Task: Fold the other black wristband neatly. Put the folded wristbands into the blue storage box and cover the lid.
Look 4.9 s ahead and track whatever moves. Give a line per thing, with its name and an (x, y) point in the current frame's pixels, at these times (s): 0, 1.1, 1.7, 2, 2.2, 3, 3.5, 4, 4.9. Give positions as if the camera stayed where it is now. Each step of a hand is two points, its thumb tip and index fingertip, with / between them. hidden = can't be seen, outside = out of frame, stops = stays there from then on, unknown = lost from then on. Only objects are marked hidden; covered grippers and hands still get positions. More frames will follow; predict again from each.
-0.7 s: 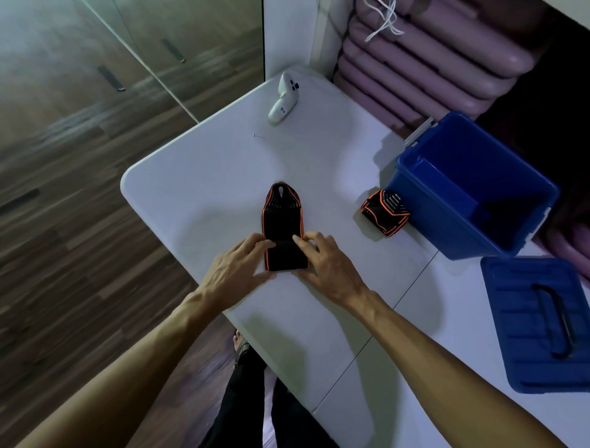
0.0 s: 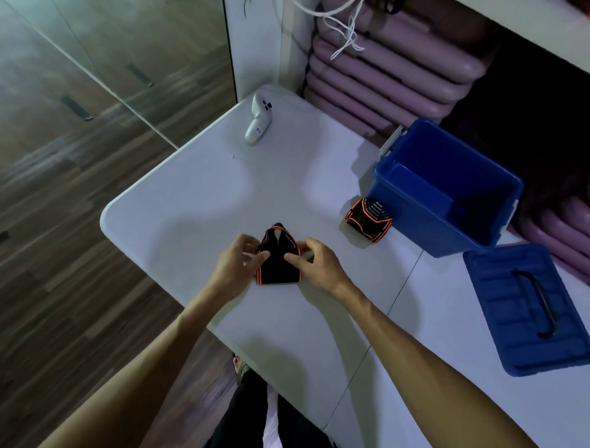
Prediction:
black wristband with orange trim: (277, 257) (444, 169) (397, 181) (402, 176) stops
black and orange web-patterned wristband: (369, 220) (369, 220) (369, 220) (369, 220) (369, 220) (373, 238) (464, 183) (441, 188) hidden
left hand: (270, 254)/(263, 247) (431, 138)/(431, 128) (402, 146)/(407, 129) (387, 142)/(387, 132) (358, 184)/(360, 179) (360, 222)/(370, 219) (423, 136)/(424, 123) (416, 154)/(419, 132) (534, 168)/(530, 145)
right hand: (290, 256)/(295, 252) (473, 166)/(471, 168) (420, 172)/(425, 178) (429, 168)/(441, 169) (446, 186)/(450, 181) unknown

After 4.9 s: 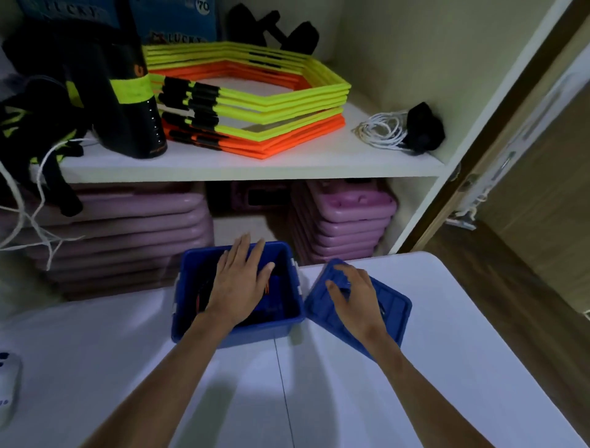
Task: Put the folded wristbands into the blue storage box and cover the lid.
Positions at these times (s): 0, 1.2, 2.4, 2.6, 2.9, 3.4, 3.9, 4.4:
blue box lid with black handle: (359, 308) (361, 314) (233, 292) (233, 289) (237, 286) stops
left hand: (270, 263)/(260, 239) (350, 301)/(350, 299) (209, 284)/(202, 288) (207, 278)/(203, 281) (208, 272)/(211, 275) (210, 273)/(198, 256) (208, 273)/(184, 272) (205, 277)/(186, 258)
right hand: (330, 283)/(334, 267) (386, 316)/(386, 318) (259, 277)/(258, 280) (262, 272)/(261, 277) (267, 270)/(266, 273) (255, 273)/(264, 250) (256, 276)/(263, 250) (252, 276)/(298, 249)

